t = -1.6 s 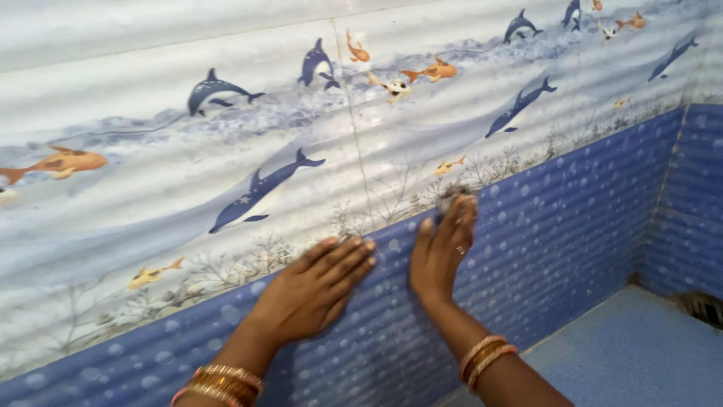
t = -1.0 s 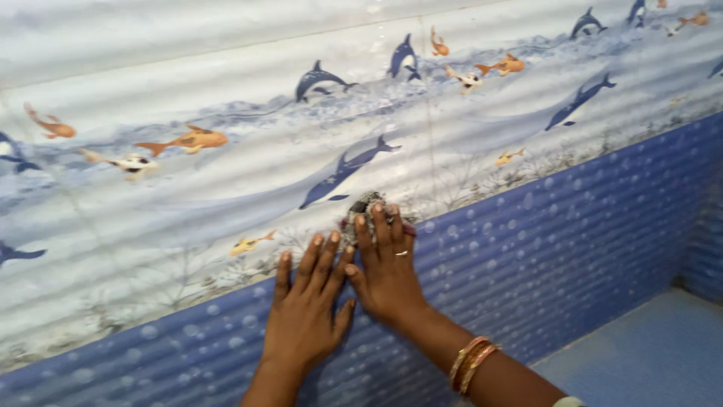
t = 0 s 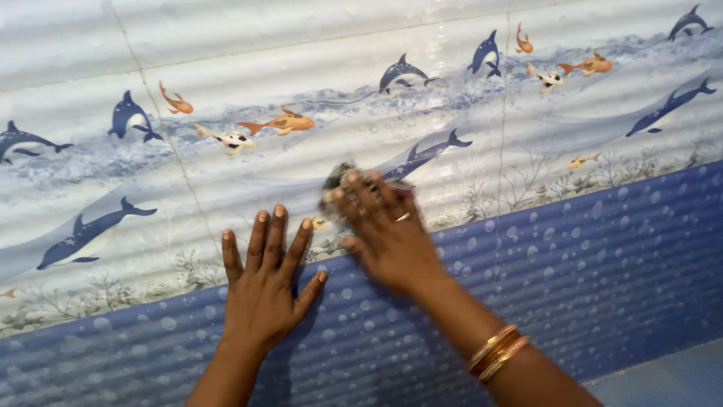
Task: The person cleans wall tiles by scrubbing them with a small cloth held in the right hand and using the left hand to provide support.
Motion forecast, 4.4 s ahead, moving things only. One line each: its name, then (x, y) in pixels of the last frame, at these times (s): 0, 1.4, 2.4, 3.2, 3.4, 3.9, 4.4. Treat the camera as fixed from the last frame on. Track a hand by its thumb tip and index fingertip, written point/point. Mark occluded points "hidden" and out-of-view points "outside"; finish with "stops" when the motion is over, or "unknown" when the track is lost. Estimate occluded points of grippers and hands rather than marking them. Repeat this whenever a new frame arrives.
small grey and maroon cloth: (352, 187) (492, 123) (470, 150) (431, 220) (442, 215) (347, 238) (437, 135)
left hand: (321, 273)/(307, 220) (292, 262)/(249, 202) (314, 265)/(268, 203) (318, 286)/(305, 229) (325, 292)/(307, 229) (313, 286)/(286, 230) (293, 288)/(250, 225)
right hand: (345, 240)/(338, 192) (450, 134)/(498, 111) (441, 185)/(468, 143) (425, 256)/(419, 222) (420, 260)/(431, 218) (350, 281)/(334, 243) (391, 169)/(431, 125)

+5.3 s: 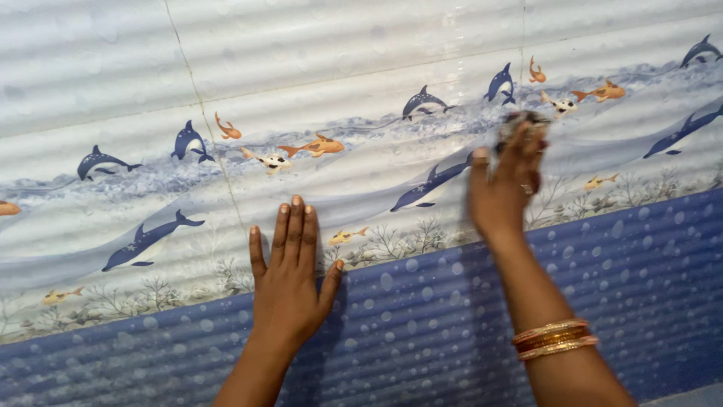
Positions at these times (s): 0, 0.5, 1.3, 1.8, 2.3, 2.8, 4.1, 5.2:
small grey and maroon cloth: (522, 132) (420, 187) (425, 241) (583, 203) (430, 256) (515, 206) (291, 243) (247, 276)
left hand: (337, 260)/(306, 208) (358, 267)/(328, 210) (408, 294)/(398, 233) (414, 299)/(399, 230) (394, 302)/(390, 246) (353, 320)/(348, 261) (300, 303)/(295, 251) (282, 345)/(250, 300)
right hand: (479, 149)/(530, 122) (415, 232)/(411, 189) (412, 289)/(412, 246) (535, 216)/(590, 201) (434, 295)/(428, 257) (464, 236)/(515, 206) (307, 300)/(296, 266) (273, 304)/(257, 287)

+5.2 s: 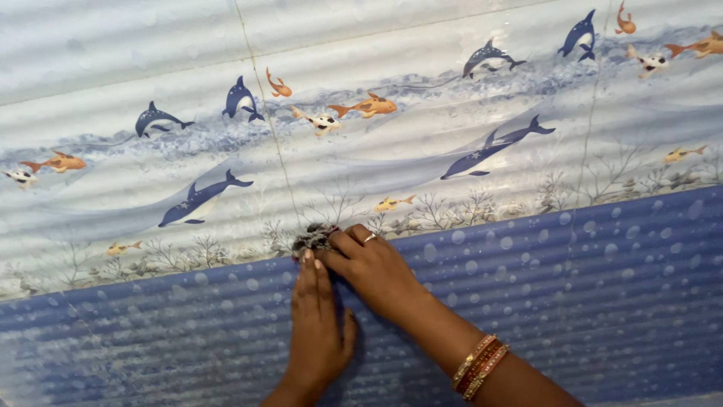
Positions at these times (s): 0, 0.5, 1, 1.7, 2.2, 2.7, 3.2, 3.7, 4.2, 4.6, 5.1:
small grey and maroon cloth: (315, 240) (433, 217) (368, 241) (459, 234) (404, 231) (589, 222) (506, 250) (462, 246) (534, 165) (388, 165) (449, 180)
left hand: (348, 308)/(319, 263) (439, 300)/(434, 240) (391, 316)/(390, 272) (449, 313)/(461, 272) (397, 310)/(404, 275) (404, 317)/(427, 273) (412, 323)/(428, 272) (397, 325)/(422, 283) (347, 277)/(346, 235) (336, 284)/(332, 240) (214, 203)/(172, 205)
right hand: (340, 269)/(324, 251) (460, 248)/(440, 230) (396, 269)/(379, 251) (470, 263)/(462, 242) (399, 259)/(406, 238) (566, 223)/(594, 215) (499, 265)/(511, 243) (451, 259)/(466, 239) (517, 172)/(536, 156) (378, 208)/(377, 171) (465, 224)/(440, 191)

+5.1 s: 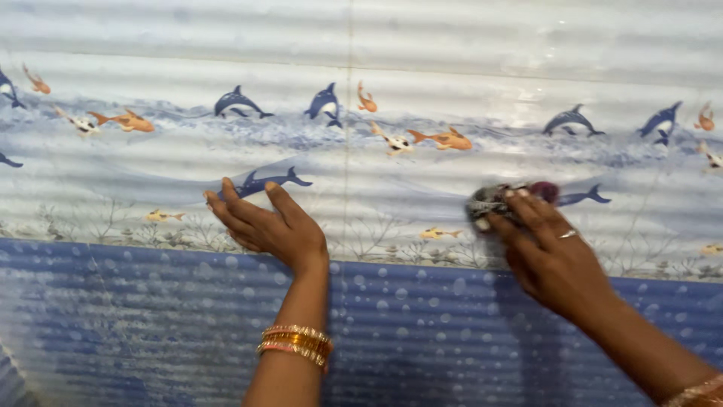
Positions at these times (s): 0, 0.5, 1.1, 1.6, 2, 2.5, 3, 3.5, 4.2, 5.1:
small grey and maroon cloth: (503, 206) (326, 177) (324, 176) (136, 178) (250, 146) (139, 99) (335, 71) (349, 65) (587, 78) (570, 168)
left hand: (270, 183)/(226, 177) (213, 202)/(189, 190) (109, 214)/(115, 191) (60, 226)/(76, 203) (63, 216)/(82, 191) (97, 156)/(107, 137) (196, 106)/(164, 93) (317, 100)/(273, 69) (362, 138)/(315, 90) (415, 208)/(396, 140)
right hand: (508, 251)/(493, 215) (345, 208)/(300, 193) (350, 199)/(309, 205) (164, 207)/(131, 208) (283, 170)/(242, 173) (165, 134)/(123, 129) (367, 101)/(323, 87) (356, 118)/(327, 70) (573, 119)/(584, 70) (529, 194)/(572, 155)

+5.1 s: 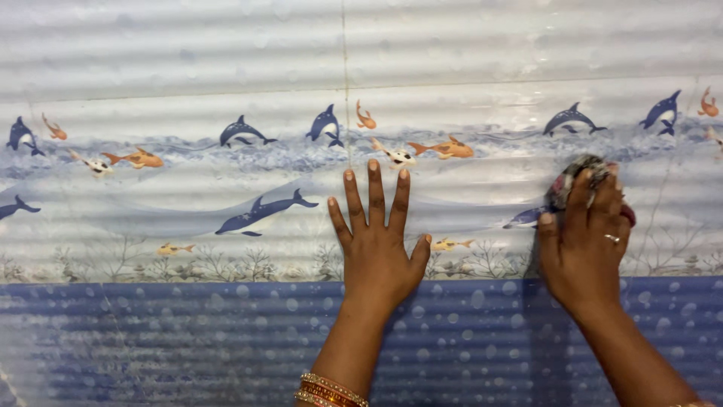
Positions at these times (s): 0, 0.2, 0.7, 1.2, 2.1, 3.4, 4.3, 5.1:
small grey and maroon cloth: (585, 187) (605, 190) (565, 194) (608, 211) (658, 228) (549, 262) (554, 179) (537, 236)
left hand: (427, 237)/(403, 171) (433, 241)/(409, 176) (461, 253)/(443, 195) (468, 258)/(443, 197) (477, 263)/(446, 201) (468, 322)/(477, 266) (465, 225)/(512, 187) (528, 239)/(574, 199)
right hand: (544, 216)/(585, 173) (553, 206)/(606, 172) (530, 229)/(551, 185) (544, 235)/(605, 202) (601, 237)/(667, 216) (511, 289)/(539, 250) (513, 201)/(548, 163) (489, 247)/(536, 226)

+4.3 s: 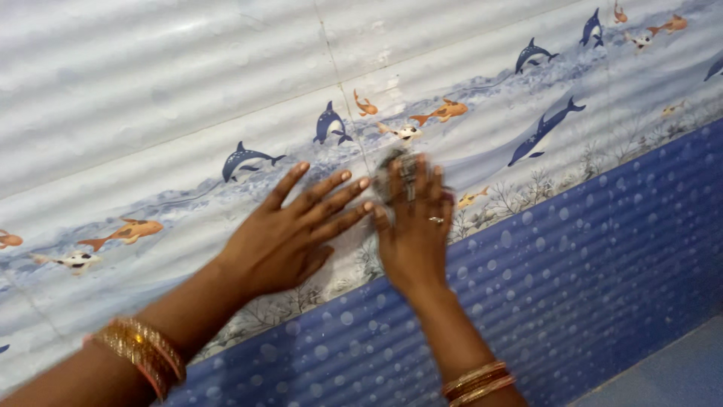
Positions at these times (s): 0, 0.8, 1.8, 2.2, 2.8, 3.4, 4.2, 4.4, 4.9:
small grey and maroon cloth: (404, 179) (409, 235) (393, 252) (471, 175) (337, 196) (475, 150) (444, 174) (413, 172) (329, 198)
left hand: (339, 252)/(369, 201) (399, 245)/(425, 194) (390, 257)/(415, 213) (287, 224)/(321, 179) (276, 235)/(308, 183) (271, 237)/(297, 186) (227, 321)/(189, 263) (241, 318)/(200, 261) (274, 315)/(244, 256)
right hand: (378, 209)/(395, 166) (371, 262)/(405, 227) (353, 275)/(391, 244) (440, 185)/(486, 160) (277, 225)/(291, 175) (451, 156)/(489, 137) (417, 182)/(453, 163) (370, 183)/(419, 154) (311, 231)/(318, 182)

